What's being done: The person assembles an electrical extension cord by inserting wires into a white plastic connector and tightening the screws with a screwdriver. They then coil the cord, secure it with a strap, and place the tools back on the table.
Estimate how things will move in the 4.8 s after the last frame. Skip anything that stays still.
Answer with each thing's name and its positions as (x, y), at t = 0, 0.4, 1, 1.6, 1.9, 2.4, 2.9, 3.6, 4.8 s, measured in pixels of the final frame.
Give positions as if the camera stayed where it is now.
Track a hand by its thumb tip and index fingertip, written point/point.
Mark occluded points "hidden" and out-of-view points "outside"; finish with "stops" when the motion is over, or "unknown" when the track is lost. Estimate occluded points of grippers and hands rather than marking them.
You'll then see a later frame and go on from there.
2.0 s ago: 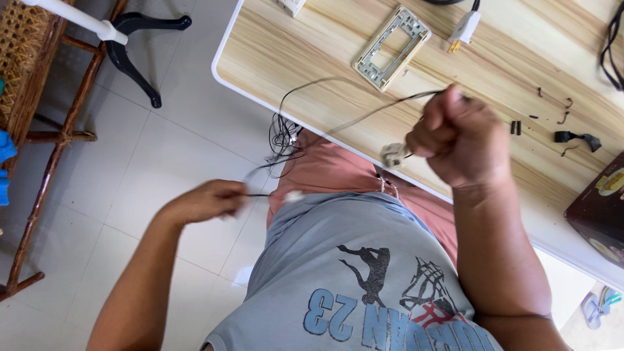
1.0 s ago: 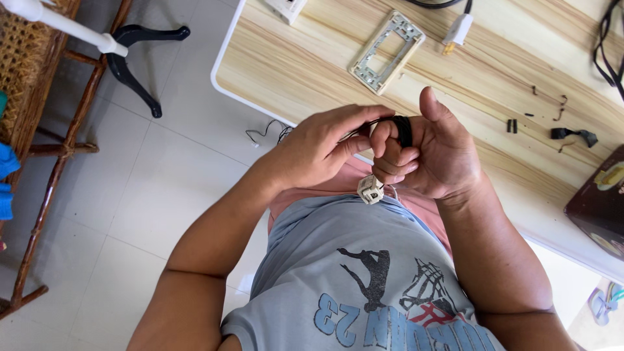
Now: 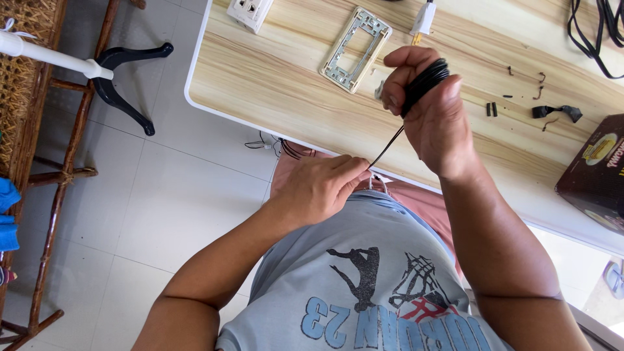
thin black wire with white connectors: (424, 84) (365, 166) (496, 69) (425, 136) (451, 121) (438, 124) (466, 112) (509, 102) (385, 157)
left hand: (368, 175)/(362, 166) (361, 133)/(346, 130) (368, 178)/(369, 170) (315, 175)/(318, 143) (287, 124)/(281, 120) (320, 134)/(326, 129) (323, 133)/(323, 133) (305, 131)/(300, 134) (386, 122)/(375, 120)
right hand: (454, 83)/(386, 72) (379, 157)/(347, 190) (575, 69)/(453, 67) (399, 160)/(415, 165) (425, 139)/(433, 145) (411, 138)/(419, 150) (435, 120)/(437, 133) (476, 106)/(472, 118) (373, 166)/(374, 187)

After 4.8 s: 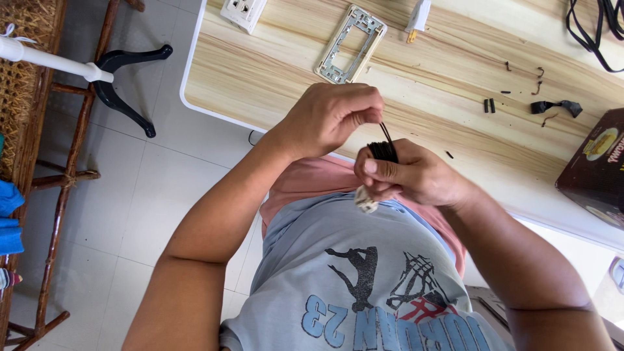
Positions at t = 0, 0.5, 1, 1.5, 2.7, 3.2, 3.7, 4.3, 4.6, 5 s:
thin black wire with white connectors: (382, 153) (454, 83) (369, 170) (445, 97) (388, 182) (394, 131) (494, 119) (425, 199) (469, 120) (428, 202)
left hand: (382, 118)/(370, 116) (364, 177)/(368, 160) (359, 114)/(351, 110) (363, 167)/(358, 158) (357, 137)/(348, 133) (332, 150)/(313, 151) (389, 182)/(387, 170) (369, 140)/(366, 135) (392, 190)/(393, 179) (408, 151)/(407, 147)
right hand: (369, 162)/(372, 184) (465, 74)/(424, 89) (360, 173)/(368, 199) (407, 107)/(403, 111) (387, 195)/(376, 218) (356, 164)/(369, 153) (475, 144)/(441, 173) (432, 235)/(404, 237) (453, 164)/(430, 128) (413, 225)/(410, 235)

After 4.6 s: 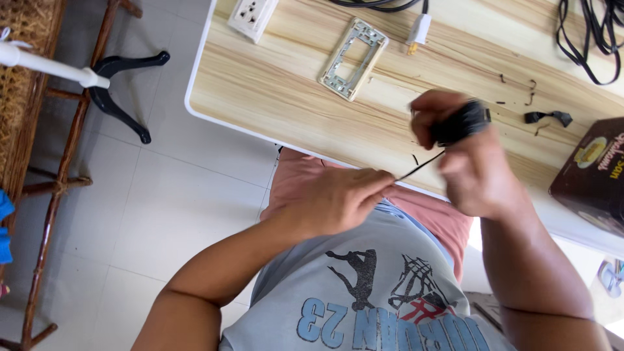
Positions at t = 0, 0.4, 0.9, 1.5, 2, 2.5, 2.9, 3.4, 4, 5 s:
thin black wire with white connectors: (459, 124) (424, 203) outside outside (623, 294) outside outside (604, 252) (550, 289) (571, 212)
left hand: (390, 194)/(390, 182) (403, 155)/(401, 151) (462, 221)/(470, 218) (531, 247)/(557, 245) outside (537, 241)/(549, 235) (567, 255)/(567, 237) (606, 260)/outside (552, 305)/(595, 290) (590, 191)/(587, 178)
right hand: (444, 165)/(422, 132) (410, 226)/(409, 237) (617, 209)/(605, 191) outside (617, 308)/(540, 280) outside outside outside/(541, 240) (517, 312)/(512, 323) (566, 230)/(558, 205)

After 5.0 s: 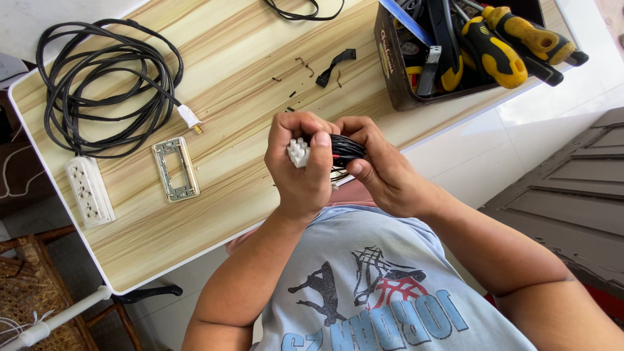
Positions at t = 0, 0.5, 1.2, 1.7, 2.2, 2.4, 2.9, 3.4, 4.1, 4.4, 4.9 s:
thin black wire with white connectors: (341, 151) (342, 132) (322, 143) (308, 147) (302, 146) (302, 155) (301, 169) (297, 192) (291, 169) (314, 157) (303, 154)
left hand: (327, 134)/(316, 129) (338, 135)/(316, 103) (316, 135)/(292, 101) (299, 152)/(263, 99) (277, 150)/(269, 112) (274, 158)/(273, 127) (298, 179)/(257, 140) (282, 192)/(284, 180) (288, 168)/(288, 170) (303, 163)/(301, 163) (293, 160)/(288, 160)
right hand: (349, 166)/(343, 146) (350, 129)/(348, 135) (339, 147)/(319, 148) (320, 148)/(304, 143) (317, 146)/(305, 147) (310, 168)/(295, 157) (309, 170)/(315, 162) (296, 197)/(290, 187) (293, 168)/(293, 157) (332, 159)/(319, 126) (418, 64)/(407, 57)

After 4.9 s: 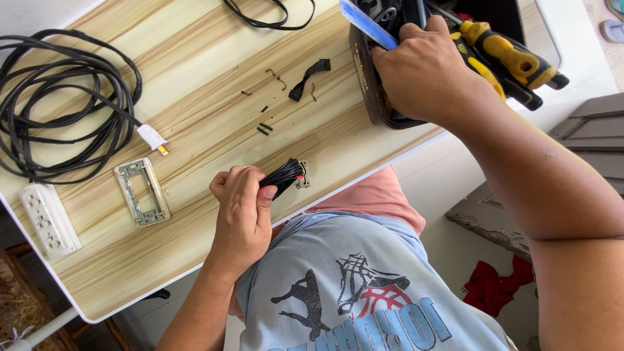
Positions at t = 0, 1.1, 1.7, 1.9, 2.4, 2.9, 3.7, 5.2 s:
thin black wire with white connectors: (283, 177) (248, 179) (243, 176) (240, 175) (233, 155) (246, 147) (252, 147) (256, 148)
black tape strap: (309, 77) (309, 77) (315, 71) (302, 92) (289, 181) (280, 187) (275, 183) (295, 179)
left hand: (272, 185)/(267, 183) (238, 185)/(237, 189) (233, 183)/(234, 187) (230, 183)/(231, 186) (227, 164)/(227, 169) (245, 163)/(237, 163) (257, 164)/(246, 164) (266, 166)/(245, 165)
right hand: (399, 76)/(388, 66) (413, 46)/(400, 34) (308, 96)/(312, 80) (301, 98)/(307, 91) (277, 165)/(275, 161) (257, 152)/(272, 149) (268, 153)/(271, 123) (275, 151)/(275, 123)

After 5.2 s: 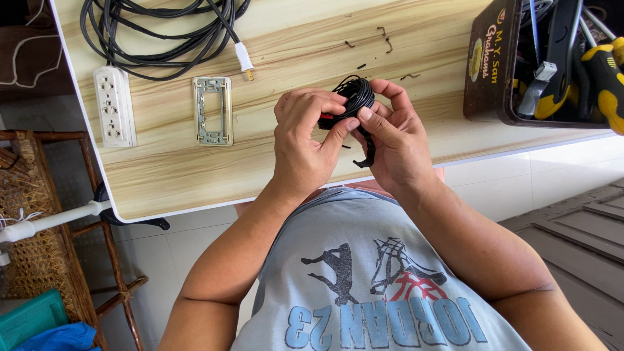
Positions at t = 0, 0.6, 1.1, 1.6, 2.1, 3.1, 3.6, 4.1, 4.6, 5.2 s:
thin black wire with white connectors: (351, 99) (347, 99) (351, 100) (352, 95) (338, 91) (325, 87) (328, 97) (354, 126) (360, 125) (348, 111)
black tape strap: (369, 148) (359, 139) (355, 123) (358, 132) (371, 133) (373, 116) (390, 122) (367, 116) (371, 135) (347, 102)
left hand: (357, 121)/(340, 111) (356, 122)/(335, 100) (343, 117)/(341, 112) (352, 121)/(353, 97) (335, 110)/(345, 95) (331, 105)/(335, 89) (329, 119)/(344, 107) (350, 146)/(360, 143) (349, 140)/(361, 134) (343, 112)/(345, 106)
right hand: (366, 111)/(373, 84) (365, 114)/(375, 81) (366, 107)/(377, 83) (367, 113)/(377, 78) (379, 130)/(384, 117) (400, 128)/(395, 128) (432, 121)/(426, 125) (371, 93)/(370, 108) (385, 105)/(391, 97) (364, 132)/(368, 113)

